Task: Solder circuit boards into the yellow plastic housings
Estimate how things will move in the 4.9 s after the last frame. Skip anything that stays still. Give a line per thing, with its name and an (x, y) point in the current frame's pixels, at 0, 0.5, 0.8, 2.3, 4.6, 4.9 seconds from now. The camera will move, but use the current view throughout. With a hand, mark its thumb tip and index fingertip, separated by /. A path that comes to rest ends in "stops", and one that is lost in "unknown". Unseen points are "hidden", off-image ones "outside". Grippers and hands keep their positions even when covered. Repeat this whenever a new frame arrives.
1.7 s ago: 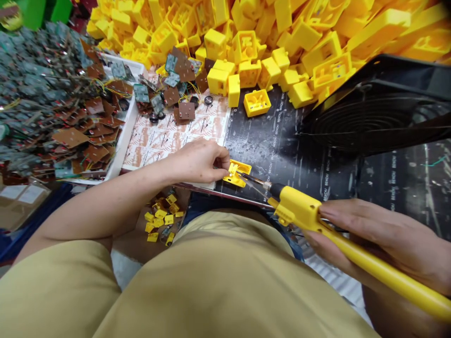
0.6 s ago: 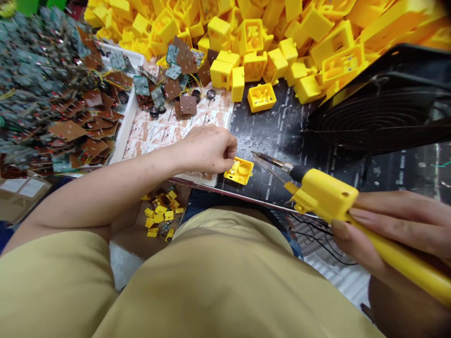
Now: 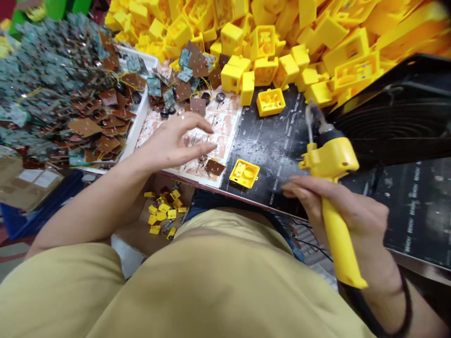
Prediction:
yellow soldering gun: (330, 161) (274, 140) (310, 140) hidden (430, 191) outside
yellow plastic housing: (244, 174) (243, 162) (244, 163) (250, 168) hidden hidden
small wired circuit board: (215, 167) (217, 156) (216, 161) hidden hidden hidden
left hand: (218, 150)/(215, 136) (216, 162)/(217, 161) (199, 171)/(198, 160) (233, 170)/(232, 173) unknown
right hand: (287, 194)/(291, 177) (248, 175)/(248, 158) (256, 181)/(267, 157) unknown

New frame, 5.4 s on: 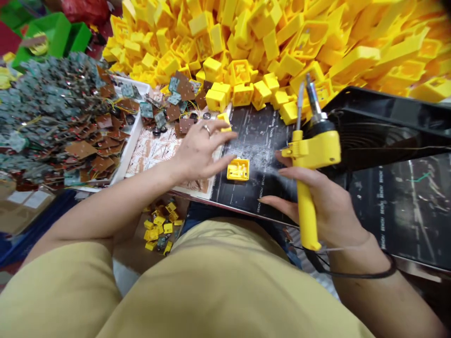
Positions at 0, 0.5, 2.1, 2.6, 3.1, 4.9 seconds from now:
yellow soldering gun: (316, 151) (296, 164) (260, 157) (273, 163) (290, 171) (290, 209)
yellow plastic housing: (238, 170) (260, 180) (247, 187) (247, 187) (259, 192) (258, 194)
yellow plastic housing: (224, 122) (219, 165) (231, 179) (236, 184) (236, 184) (233, 181)
left hand: (235, 160)/(239, 136) (215, 181)/(220, 158) (192, 144)/(189, 146) (212, 167)/(213, 162) (216, 174)/(217, 177) (224, 172)/(221, 174)
right hand: (261, 196)/(274, 174) (256, 196)/(268, 174) (232, 190)/(234, 173) unknown

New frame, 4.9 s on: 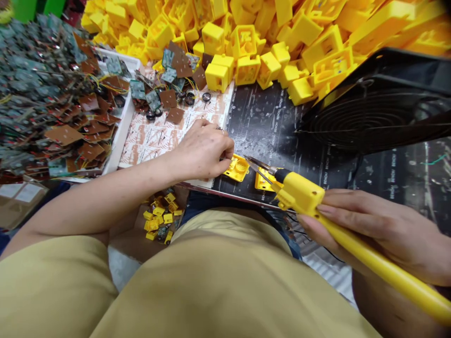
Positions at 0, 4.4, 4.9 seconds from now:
left hand: (227, 158)/(223, 161) (220, 164)/(221, 167) (220, 163)/(220, 166)

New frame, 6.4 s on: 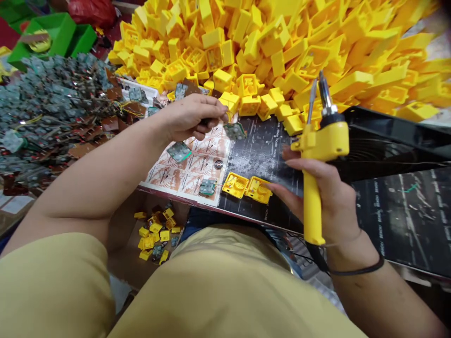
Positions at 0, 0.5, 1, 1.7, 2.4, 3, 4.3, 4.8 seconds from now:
yellow soldering gun: (324, 143) (299, 98) (298, 95) (319, 97) (392, 99) hidden hidden (309, 217)
small wired circuit board: (235, 131) (265, 136) (257, 131) (274, 141) (289, 158) (350, 158) hidden hidden
small wired circuit board: (179, 151) (180, 132) (192, 126) (208, 118) (210, 127) stops
left hand: (226, 113)/(226, 125) (221, 110)/(208, 126) (255, 141)/(257, 131) (210, 124)/(211, 111) (296, 144)/(292, 143) (276, 169)/(282, 141) (244, 177)/(245, 179) (245, 175)/(243, 178)
right hand: (270, 187)/(287, 161) (261, 141)/(269, 124) (257, 138)/(274, 116) (271, 147)/(287, 120) (291, 163)/(327, 129) (367, 155)/(449, 127) unknown

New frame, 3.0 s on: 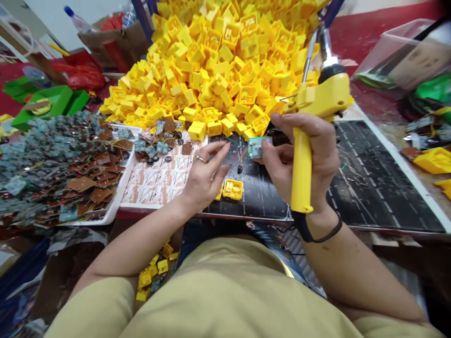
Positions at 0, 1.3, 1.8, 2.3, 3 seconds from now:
yellow soldering gun: (323, 98) hidden (268, 199) (282, 198) (270, 198)
left hand: (230, 165)/(233, 148) (220, 182)/(222, 184) stops

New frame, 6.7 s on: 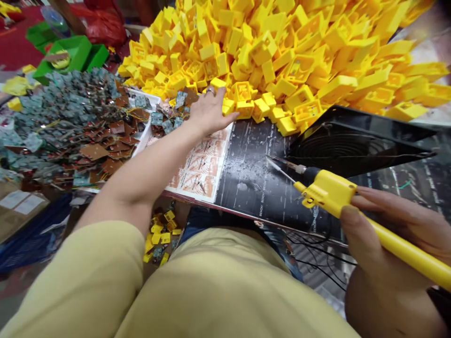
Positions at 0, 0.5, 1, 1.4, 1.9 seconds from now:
yellow soldering gun: (331, 193) (313, 168) (287, 153) (281, 165) (295, 159)
yellow plastic housing: (226, 107) (241, 175) (262, 175) (254, 188) (254, 182)
yellow plastic housing: hidden hidden (218, 172) (219, 178) (231, 177)
left hand: (233, 117)/(224, 101) (238, 189)/(246, 161) (221, 184)/(230, 158) (221, 192)/(226, 162) (220, 148)/(226, 138)
right hand: (334, 203)/(371, 188) (291, 202)/(288, 183) (253, 190)/(265, 171) (262, 207)/(261, 187) (258, 194)/(265, 175)

